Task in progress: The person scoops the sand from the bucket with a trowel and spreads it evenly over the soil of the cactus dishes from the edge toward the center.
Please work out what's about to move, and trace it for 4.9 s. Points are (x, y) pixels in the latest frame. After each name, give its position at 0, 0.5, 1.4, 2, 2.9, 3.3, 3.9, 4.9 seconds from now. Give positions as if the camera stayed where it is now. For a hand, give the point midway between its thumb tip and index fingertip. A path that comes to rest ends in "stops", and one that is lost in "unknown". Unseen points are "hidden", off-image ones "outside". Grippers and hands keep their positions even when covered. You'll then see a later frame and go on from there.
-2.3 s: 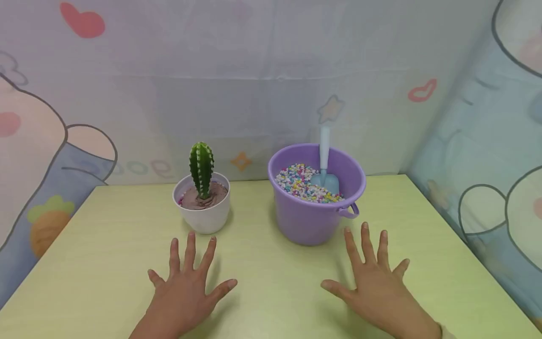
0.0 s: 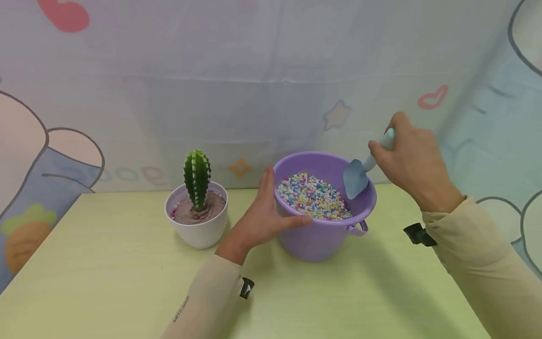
light blue plastic trowel: (368, 165) (355, 175) (345, 161) (351, 181) (350, 181) (349, 186) (347, 182) (344, 183)
right hand: (372, 143) (354, 152) (348, 149) (360, 159) (353, 159) (355, 161) (352, 159) (348, 161)

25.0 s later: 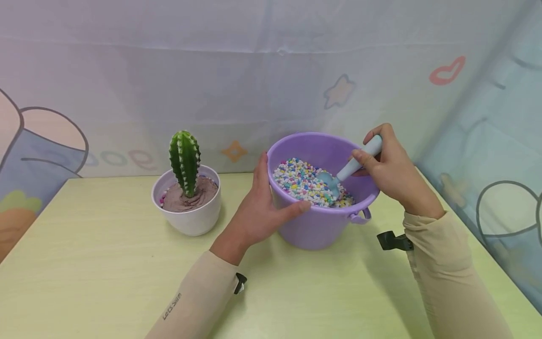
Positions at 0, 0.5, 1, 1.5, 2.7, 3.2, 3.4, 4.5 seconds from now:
light blue plastic trowel: (347, 169) (348, 169) (347, 170) (347, 170) (342, 168) (346, 174) (345, 175) (353, 158)
right hand: (352, 149) (352, 149) (352, 149) (352, 149) (352, 149) (357, 151) (358, 154) (380, 143)

